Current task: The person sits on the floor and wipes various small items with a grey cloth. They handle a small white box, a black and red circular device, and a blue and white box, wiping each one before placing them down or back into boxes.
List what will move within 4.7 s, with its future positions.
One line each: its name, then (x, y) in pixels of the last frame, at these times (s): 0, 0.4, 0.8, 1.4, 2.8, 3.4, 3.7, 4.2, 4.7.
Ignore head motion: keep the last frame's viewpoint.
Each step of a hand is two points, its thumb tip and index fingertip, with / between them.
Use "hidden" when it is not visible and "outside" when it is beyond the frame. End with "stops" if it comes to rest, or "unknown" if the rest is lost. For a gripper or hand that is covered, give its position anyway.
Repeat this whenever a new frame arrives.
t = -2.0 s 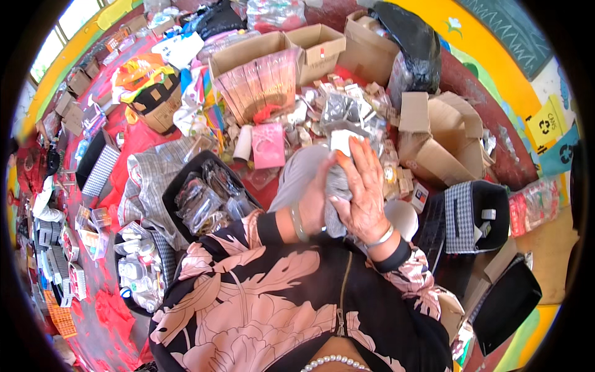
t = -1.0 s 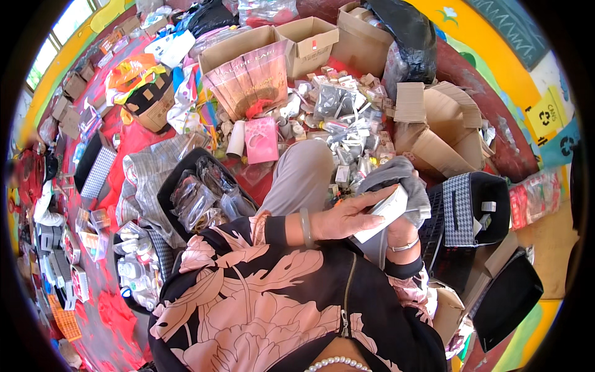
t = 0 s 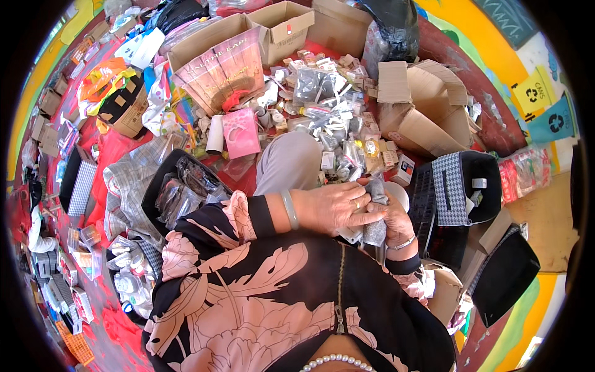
small white square box: (378, 182) (377, 174) (353, 169) hidden hidden (364, 211) (365, 202) (367, 189) (365, 189)
grey cloth: (376, 214) (390, 198) (404, 183) (350, 195) (341, 196) (398, 196) (354, 219) (377, 211) (374, 168)
left hand: (345, 228)/(387, 209) (368, 192)/(368, 156) (341, 158)/(357, 154) (360, 210)/(361, 160) (352, 197)/(360, 174) (362, 221)/(372, 181) (351, 203)/(363, 165) (357, 218)/(362, 154) (355, 222)/(360, 173)
right hand: (372, 203)/(367, 183) (398, 178)/(393, 167) (404, 187)/(411, 164) (340, 199)/(348, 167) (332, 202)/(340, 170) (397, 177)/(391, 169) (364, 186)/(365, 174) (396, 182)/(375, 177) (361, 196)/(366, 167)

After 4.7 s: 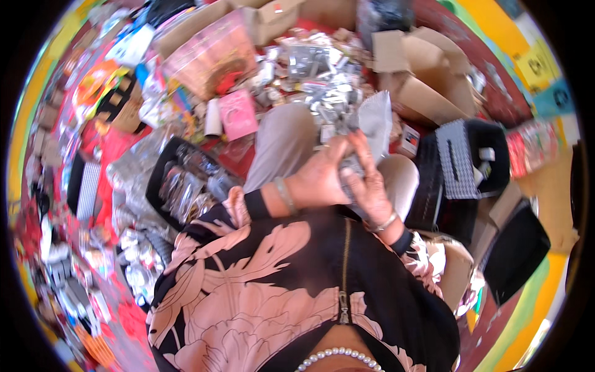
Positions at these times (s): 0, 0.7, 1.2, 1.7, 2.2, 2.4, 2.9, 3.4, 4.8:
grey cloth: (370, 135) (383, 167) (387, 162) (386, 158) (388, 156) (387, 158) (383, 156) (386, 157) (392, 157)
black fabric bin of bagged eyeglasses: (191, 184) (191, 184) (191, 184) (191, 184) (195, 194) (199, 191) (205, 187) (185, 183) (166, 199)
left hand: (355, 193)/(356, 140) (251, 169)/(238, 153) (244, 218)/(242, 216) (237, 220)/(237, 218) (202, 223)/(196, 227) (195, 227)/(192, 229) (200, 230)/(201, 229) (157, 213)/(158, 212) (190, 191)/(189, 191)
right hand: (358, 164)/(362, 134) (383, 140)/(363, 132) (390, 142)/(372, 137) (388, 140)/(372, 135) (390, 140)/(373, 136) (387, 140)/(369, 136) (383, 138)/(367, 138) (383, 137)/(370, 138) (399, 140)/(378, 131)

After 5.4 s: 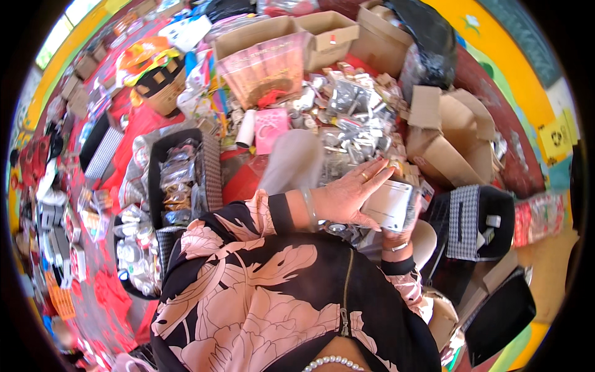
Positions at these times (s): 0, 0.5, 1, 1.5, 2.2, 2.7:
small white square box: (389, 205) (392, 222) (372, 183) (378, 183) (374, 212) (414, 232)
grey cloth: (412, 209) (396, 214) (379, 218) (416, 204) (412, 212) hidden
left hand: (373, 224)/(389, 169) (377, 238)/(407, 195) (362, 174)/(391, 173) (367, 175)/(393, 172) (369, 187)/(394, 203) (405, 245)/(425, 208)
right hand: (420, 193)/(402, 177) (397, 208)/(389, 195) (413, 199)/(401, 195) (389, 234)/(408, 188) (433, 193)/(419, 184) (434, 211)/(419, 201)

